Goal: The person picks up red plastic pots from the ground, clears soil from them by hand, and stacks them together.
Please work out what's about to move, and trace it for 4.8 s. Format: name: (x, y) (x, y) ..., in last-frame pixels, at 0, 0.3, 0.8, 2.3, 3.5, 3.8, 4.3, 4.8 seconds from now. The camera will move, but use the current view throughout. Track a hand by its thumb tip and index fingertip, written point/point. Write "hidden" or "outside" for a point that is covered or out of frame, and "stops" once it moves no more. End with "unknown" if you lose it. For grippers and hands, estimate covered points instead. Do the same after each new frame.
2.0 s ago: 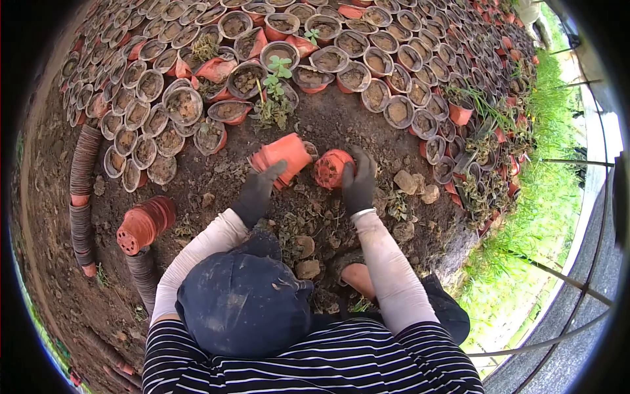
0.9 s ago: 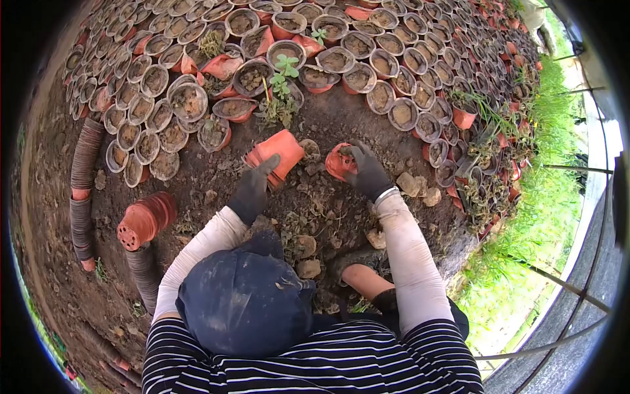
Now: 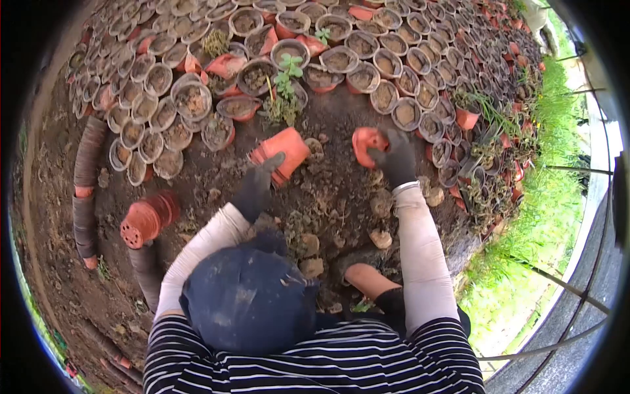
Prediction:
stack of red plastic pots: (282, 155) (293, 164) (291, 163) (288, 163) (294, 173) (226, 195) (130, 231) (135, 221)
red plastic pot: (369, 147) (328, 140) (330, 140) (318, 158) hidden hidden hidden hidden
left hand: (279, 169)/(286, 155) (292, 184)/(299, 160) (290, 168)/(299, 158) (276, 150)/(298, 142) (297, 189)/(272, 142) (218, 206)/(196, 169) (135, 243)/(105, 219) (145, 231)/(119, 207)
right hand: (369, 145)/(383, 124) (331, 153)/(345, 121) (321, 156)/(358, 122) (304, 189)/(335, 138) (290, 198)/(308, 147) (275, 198)/(285, 151) (348, 202)/(348, 188) (347, 207)/(346, 191)

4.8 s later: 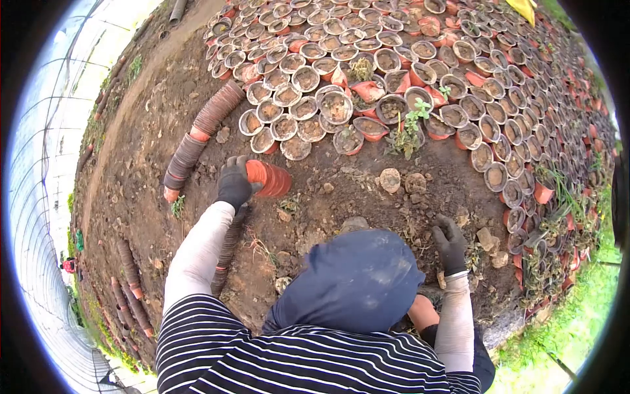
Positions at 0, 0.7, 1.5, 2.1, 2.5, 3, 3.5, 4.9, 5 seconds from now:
red plastic pot: (348, 140) (347, 140) (387, 174) (387, 197) (391, 199) (405, 201) (397, 186) (371, 159) (381, 164)
left hand: (258, 186)/(245, 157) (342, 150)/(341, 145) (374, 180)/(378, 167) (389, 202)/(383, 177) (391, 207)/(392, 179) (390, 191)/(397, 187) (388, 169)/(402, 176) (376, 178)/(377, 165) (382, 184)/(384, 173)
right hand: (436, 230)/(439, 218) (431, 229)/(435, 218) (377, 180)/(398, 156) (392, 198)/(411, 183) (395, 205)/(393, 202) (420, 195)/(411, 187) (399, 189)/(415, 169) (404, 175)/(401, 167) (408, 181)/(401, 174)

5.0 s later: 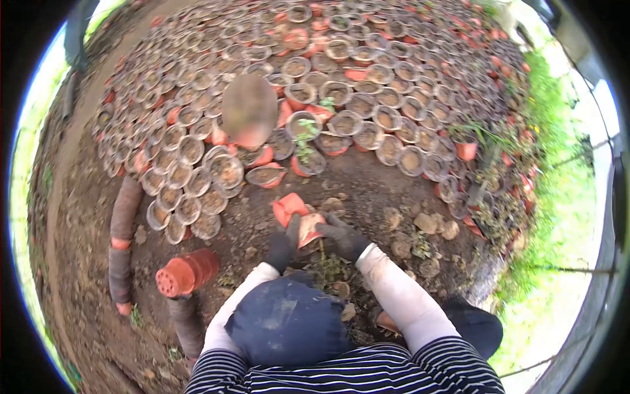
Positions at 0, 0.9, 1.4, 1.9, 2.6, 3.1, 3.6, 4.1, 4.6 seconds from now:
red plastic pot: (288, 209) (278, 212) (273, 209) (294, 227) (250, 212) (264, 211) (294, 221) (283, 217) (273, 212)
red plastic pot with pale stain: (310, 229) (325, 235) (336, 220) (303, 202) (256, 202) (271, 204) (280, 207) (289, 210) (281, 206)
red plastic pot with seedling: (308, 163) (308, 163) (308, 163) (308, 163) (307, 162) (309, 188) (316, 211) (328, 220) (348, 206)
left hand: (298, 229)/(295, 217) (278, 217)/(281, 210) (278, 214)/(281, 207) (269, 201)/(298, 192) (255, 207)/(261, 197) (269, 217)/(268, 202) (300, 223)/(307, 213) (288, 218)/(291, 206) (272, 204)/(281, 198)
right hand: (318, 223)/(310, 216) (323, 228)/(326, 219) (342, 212)/(342, 204) (306, 211)/(319, 182) (309, 184)/(310, 170) (322, 180)/(317, 173) (327, 211)/(336, 192) (331, 213)/(333, 204) (350, 196)/(352, 187)

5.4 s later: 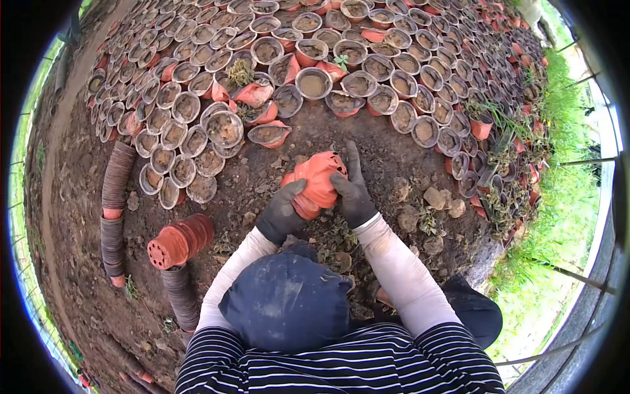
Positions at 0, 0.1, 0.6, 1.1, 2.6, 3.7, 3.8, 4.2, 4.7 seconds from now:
red plastic pot: (302, 195) (305, 192) (243, 129) (252, 134) (279, 173) (305, 184) (305, 186) (297, 186) (303, 196)
red plastic pot with seedling: (324, 174) (317, 173) (251, 122) hidden hidden hidden hidden hidden hidden
red plastic pot: (269, 135) (269, 135) (269, 135) (278, 139) (361, 162) (331, 164) (326, 169) (320, 171) (315, 170)
left hand: (298, 176)/(318, 169) (289, 170)/(315, 162) (262, 142)/(254, 131) (266, 146)/(262, 136) (282, 177)/(285, 170) (297, 186)/(305, 170) (300, 187)/(306, 168) (300, 179)/(312, 167) (276, 163)/(311, 156)
right hand: (329, 178)/(344, 145) (315, 192)/(328, 153) (313, 211)/(311, 196) (326, 173)/(322, 171) (364, 173)/(367, 159) (342, 174)/(337, 162) (333, 184)/(326, 172) (329, 192)/(326, 170) (312, 195)/(321, 154)

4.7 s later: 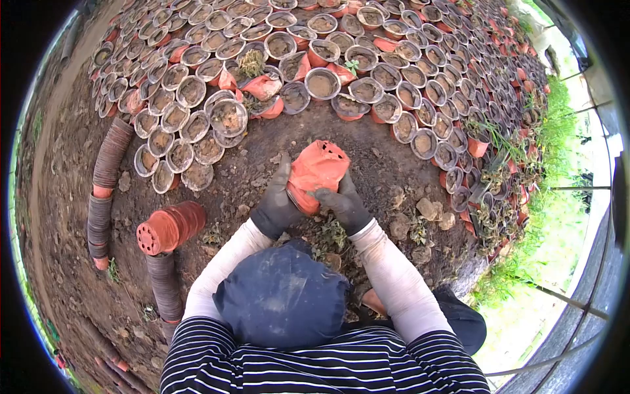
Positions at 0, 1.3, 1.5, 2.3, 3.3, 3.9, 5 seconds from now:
red plastic pot: (305, 193) (271, 139) (306, 146) (310, 161) (315, 163) (311, 167) (301, 157)
red plastic pot: (321, 167) (278, 136) (315, 144) hidden hidden hidden hidden
red plastic pot: (350, 106) (329, 143) (334, 178) (336, 167) (354, 143) (337, 148) (314, 148)
left hand: (282, 157)/(317, 154) (279, 144)/(274, 140) (310, 156)/(306, 147) (319, 165)/(319, 157) (318, 167)/(320, 148) (312, 144)/(330, 142) (298, 150)/(310, 146)
right hand: (315, 193)/(326, 154) (340, 138)/(338, 143) (343, 163)/(337, 156) (341, 152)/(344, 145) (355, 149)/(369, 130) (345, 156)/(354, 138) (387, 126)/(388, 116)

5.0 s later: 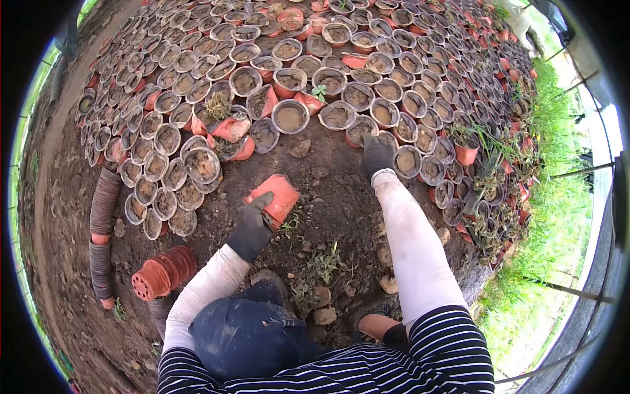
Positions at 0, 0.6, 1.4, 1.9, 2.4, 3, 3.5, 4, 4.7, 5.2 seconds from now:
red plastic pot: (271, 201) (274, 202) (280, 212) (262, 197) (279, 209) (277, 199) (280, 201) (279, 203) (275, 215) (277, 218)
red plastic pot: (361, 131) (304, 202) (304, 201) (325, 157) (304, 193) (286, 193) (288, 194) hidden hidden hidden
red plastic pot: (388, 143) (388, 143) (388, 143) (388, 143) (388, 143) (388, 143) (375, 143) (305, 212) (292, 210) (297, 208)
left hand: (266, 195)/(279, 189) (281, 206)/(288, 191) (283, 213)/(286, 199) (257, 190)/(266, 187) (281, 211)/(287, 195) (277, 206)/(284, 197) (277, 210)/(280, 196) (278, 195)/(293, 195) (277, 202)/(289, 199) (282, 204)/(294, 200)
right hand: (363, 151)/(364, 140) (318, 196)/(314, 184) (302, 191)/(313, 179) (328, 170)/(333, 152) (306, 190)/(319, 166) (347, 180)/(354, 162) (379, 145)/(383, 143) (325, 184)/(307, 185) (291, 210)/(303, 183) (297, 206)/(307, 179)

